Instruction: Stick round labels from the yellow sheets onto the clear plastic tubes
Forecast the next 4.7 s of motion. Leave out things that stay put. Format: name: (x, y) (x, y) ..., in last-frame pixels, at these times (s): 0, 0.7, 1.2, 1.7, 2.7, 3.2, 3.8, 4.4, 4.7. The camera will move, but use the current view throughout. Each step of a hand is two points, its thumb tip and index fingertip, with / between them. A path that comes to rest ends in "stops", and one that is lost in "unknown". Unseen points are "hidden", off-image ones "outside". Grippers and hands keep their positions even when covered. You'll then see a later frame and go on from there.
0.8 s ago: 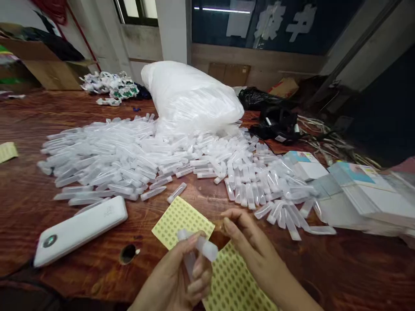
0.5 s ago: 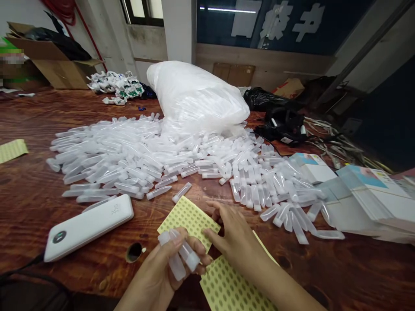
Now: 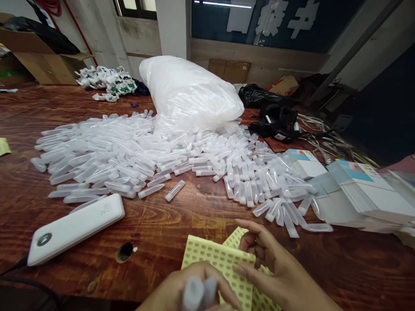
small yellow label sheet: (217, 272) (226, 272) (224, 272) (224, 272) (223, 273) (222, 274) (221, 275) (221, 276) (206, 247)
bunch of clear plastic tubes: (189, 259) (213, 267) (214, 269) (214, 269) (213, 270) (213, 269) (212, 268) (212, 267) (193, 247)
right hand: (237, 263)/(231, 225) (263, 258)/(257, 251) (246, 248)/(245, 248) (242, 238)/(247, 245) (243, 237)/(252, 247) (242, 238)/(252, 247) (240, 233)/(253, 246) (241, 237)/(252, 248) (240, 232)/(249, 244)

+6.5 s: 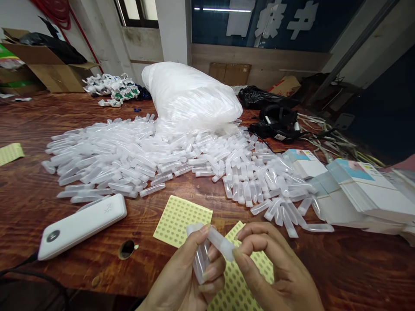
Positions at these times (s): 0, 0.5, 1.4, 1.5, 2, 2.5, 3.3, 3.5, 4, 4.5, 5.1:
bunch of clear plastic tubes: (199, 254) (198, 256) (190, 261) (190, 261) (138, 203) (154, 213) (177, 228) (177, 229) (175, 228) (172, 234) (180, 254)
clear plastic tube: (220, 243) (218, 242) (208, 252) (209, 252) hidden hidden hidden hidden hidden hidden hidden
clear plastic tube: (152, 190) (152, 190) (152, 190) (152, 190) (152, 190) (152, 188) (188, 216) (189, 218) (189, 217) (191, 216) (201, 229)
left hand: (211, 228)/(212, 251) (210, 228)/(212, 247) (204, 234)/(215, 249) (201, 233)/(211, 251) (154, 188)/(152, 198) (154, 192)/(152, 189) (195, 211)/(192, 224) (195, 211)/(193, 206) (195, 210)/(189, 205) (193, 210)/(187, 219) (200, 228)/(193, 234)
right hand: (238, 250)/(238, 259) (232, 243)/(235, 244) (227, 246)/(216, 255) (218, 259)/(213, 250) (228, 268)/(223, 245) (210, 223)/(213, 215) (212, 226)/(211, 222) (212, 225)/(211, 224) (210, 217)/(213, 225) (218, 224)/(217, 234) (221, 236)/(216, 244)

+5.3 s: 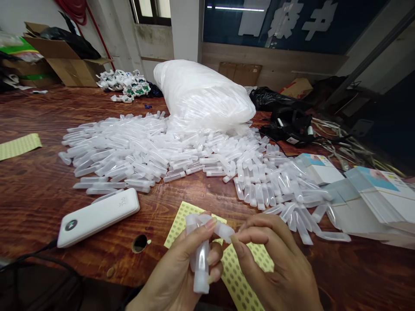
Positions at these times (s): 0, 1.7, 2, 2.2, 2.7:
bunch of clear plastic tubes: (200, 253) outside outside hidden hidden
left hand: (221, 226)/(211, 233) outside outside unknown

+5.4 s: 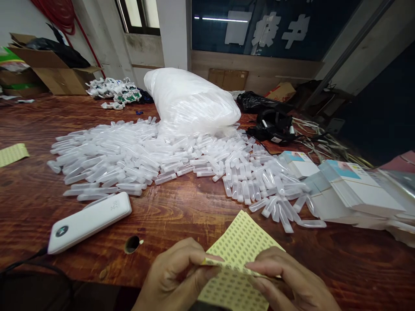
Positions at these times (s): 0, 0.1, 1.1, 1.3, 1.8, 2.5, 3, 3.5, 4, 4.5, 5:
small yellow label sheet: (230, 283) (241, 286) (233, 293) (233, 294) (233, 297) (234, 298) (232, 290) (232, 296) stops
left hand: (215, 267)/(221, 274) (218, 272)/(221, 283) (220, 272)/(220, 290) (217, 277)/(219, 294) (219, 278)/(219, 295) (219, 283)/(220, 296) (219, 280)/(222, 273) (214, 283)/(220, 295) (214, 288)/(222, 295) stops
right hand: (251, 274)/(248, 264) (241, 276)/(240, 254) (226, 285)/(217, 272) (224, 288)/(216, 270) (225, 288)/(218, 280) (226, 289)/(222, 286) (234, 278)/(227, 274) (231, 291)/(220, 282) (231, 298)/(223, 293) (227, 293)/(228, 301) (234, 291)/(230, 284)

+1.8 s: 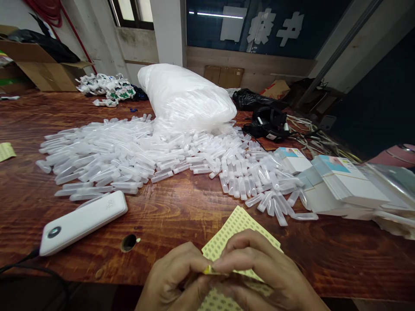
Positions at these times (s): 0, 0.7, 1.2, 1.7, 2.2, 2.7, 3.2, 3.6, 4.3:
left hand: (216, 271)/(216, 287) (216, 276)/(217, 288) (216, 273)/(219, 267) (212, 276)/(218, 288) (212, 281)/(220, 287) (214, 281)/(221, 289) (213, 279)/(221, 289) (218, 278)/(223, 281) (216, 288)/(223, 292)
right hand: (222, 280)/(215, 273) (223, 282)/(219, 278) (231, 271)/(224, 267) (228, 283)/(217, 275) (228, 290)/(220, 285) (224, 285)/(225, 292) (231, 283)/(227, 276) (235, 280)/(226, 272) (232, 289)/(229, 289)

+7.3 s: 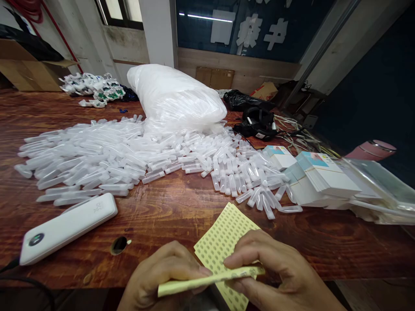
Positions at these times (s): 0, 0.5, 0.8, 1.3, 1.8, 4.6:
small yellow label sheet: (211, 280) (205, 288) (205, 288) (206, 287) (205, 283) (204, 283)
left hand: (201, 284)/(212, 283) (202, 296)/(218, 288) (202, 292)/(216, 284) (199, 291)/(214, 287) (203, 287)/(217, 281) unknown
right hand: (230, 277)/(225, 272) (228, 286)/(227, 287) (225, 282)/(228, 284) (229, 280)/(234, 293) (228, 277)/(230, 279) (244, 270)/(248, 275)

